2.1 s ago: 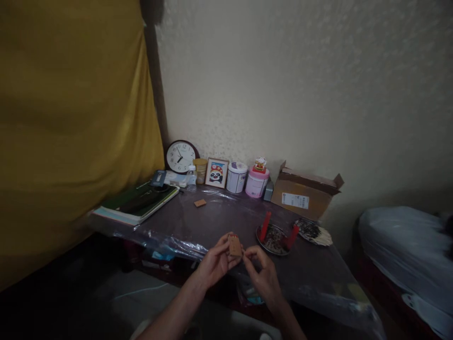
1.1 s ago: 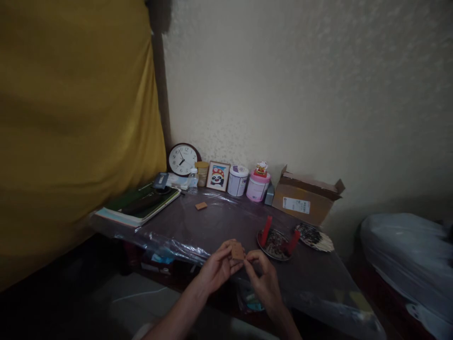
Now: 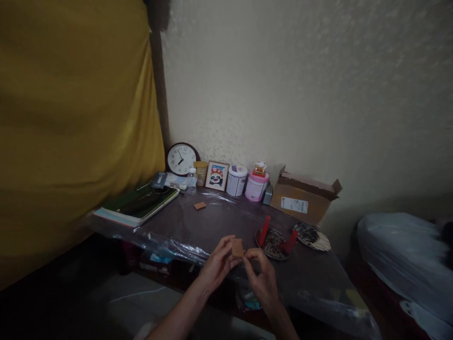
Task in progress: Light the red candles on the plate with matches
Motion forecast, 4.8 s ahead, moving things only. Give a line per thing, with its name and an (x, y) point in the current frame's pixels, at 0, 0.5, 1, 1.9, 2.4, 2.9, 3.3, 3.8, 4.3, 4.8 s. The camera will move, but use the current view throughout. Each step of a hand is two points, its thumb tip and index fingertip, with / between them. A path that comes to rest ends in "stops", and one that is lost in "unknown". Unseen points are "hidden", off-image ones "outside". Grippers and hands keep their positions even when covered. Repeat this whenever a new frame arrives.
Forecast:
small brown matchbox: (238, 247) (239, 247) (240, 248) (245, 257) (244, 273) (244, 281) (241, 281) (243, 276) (243, 272) (241, 268)
wooden matchstick: (243, 256) (243, 255) (248, 254) (258, 252) hidden hidden hidden hidden hidden (263, 269)
left hand: (231, 243)/(234, 238) (232, 242)/(235, 238) (241, 254)/(240, 240) (241, 263)/(244, 253) (238, 279)/(238, 270) (237, 293)/(238, 276) (237, 292)/(238, 274) (236, 283)/(237, 275) (236, 278)/(236, 270) (234, 274)/(236, 268)
right hand: (247, 258)/(246, 260) (248, 256)/(248, 258) (248, 256)/(249, 258) (263, 250)/(262, 248) (259, 276)/(255, 274) (255, 293)/(252, 284) (258, 291)/(251, 284) (257, 288)/(251, 282) (259, 284)/(254, 278) (271, 284)/(266, 279)

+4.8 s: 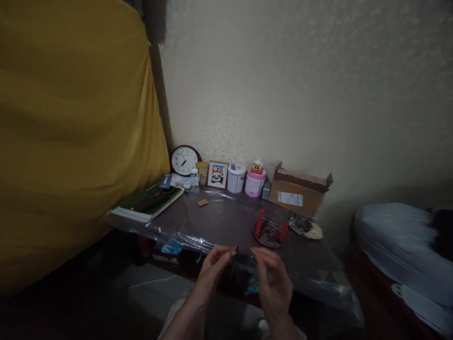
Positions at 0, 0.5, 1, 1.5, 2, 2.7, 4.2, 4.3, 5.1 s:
small brown matchbox: (234, 250) (236, 251) (238, 253) (236, 251) (236, 251) (237, 250) (234, 252) (234, 250) (222, 251)
wooden matchstick: (251, 249) (253, 248) (243, 250) (241, 248) (242, 248) (242, 248) (252, 243) (251, 244) (258, 242)
left hand: (229, 254)/(231, 250) (230, 256)/(232, 251) (234, 261)/(234, 250) (231, 256)/(231, 249) (231, 257)/(232, 249) (231, 255)/(232, 250) (229, 255)/(231, 250) (229, 255)/(231, 250) (216, 254)/(219, 249)
right hand: (257, 260)/(253, 256) (259, 252)/(256, 251) (250, 261)/(246, 257) (249, 261)/(243, 255) (249, 259)/(245, 254) (251, 256)/(246, 254) (259, 248)/(256, 246) (259, 249)/(256, 246) (263, 247)/(258, 247)

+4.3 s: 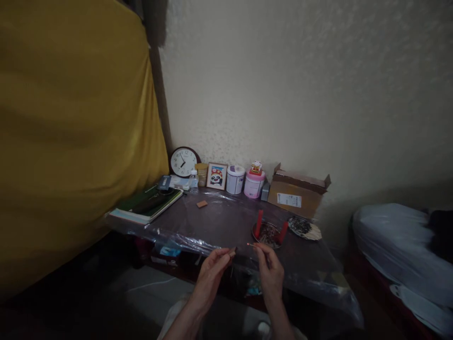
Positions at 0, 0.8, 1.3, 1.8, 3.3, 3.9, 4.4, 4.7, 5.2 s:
small brown matchbox: (234, 251) (221, 252) stops
wooden matchstick: (251, 245) (257, 242) (256, 243) (258, 242) (261, 236) stops
left hand: (228, 256)/(231, 251) (215, 256)/(218, 250) stops
right hand: (258, 250)/(256, 247) (262, 248)/(258, 248) (262, 247)/(259, 246) (265, 245)/(261, 244) (268, 240)/(267, 238) (270, 240)/(267, 239) (269, 240)/(266, 240) (269, 240)/(267, 241) (267, 238)/(267, 237)

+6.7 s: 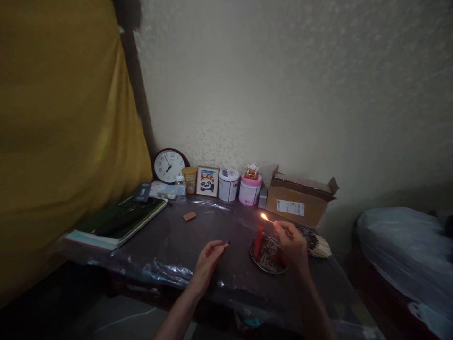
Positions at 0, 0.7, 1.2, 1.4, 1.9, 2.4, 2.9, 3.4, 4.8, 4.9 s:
right hand: (276, 225)/(275, 225) (273, 226)/(271, 226) (271, 227)/(269, 228) stops

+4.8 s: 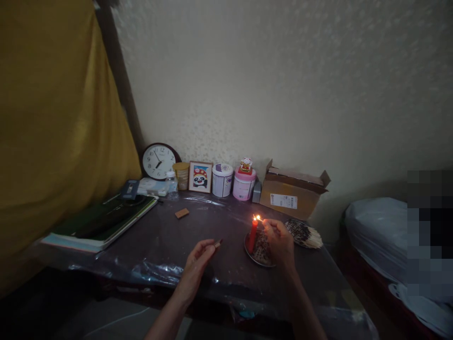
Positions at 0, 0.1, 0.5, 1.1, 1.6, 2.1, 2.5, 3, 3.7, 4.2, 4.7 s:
small brown matchbox: (218, 244) (218, 244) (218, 245) (219, 246) (224, 253) (233, 279) (232, 283) (233, 285) (229, 288) stops
wooden matchstick: (260, 220) (262, 220) (286, 218) (306, 229) hidden hidden hidden hidden hidden hidden hidden
left hand: (213, 248)/(215, 243) (212, 247)/(214, 242) (213, 248)/(215, 243) (213, 248)/(216, 242) (218, 256)/(220, 249) (233, 288)/(233, 273) (230, 291)/(231, 275) (231, 294)/(233, 278) (226, 281)/(230, 280) stops
right hand: (267, 224)/(264, 224) (267, 223)/(264, 223) (293, 221)/(289, 222) (310, 227)/(306, 227) (271, 262)/(265, 265) (238, 288)/(236, 276) (235, 298)/(234, 282) (236, 296)/(235, 283) (235, 302)/(234, 281) (234, 303)/(234, 281) unknown

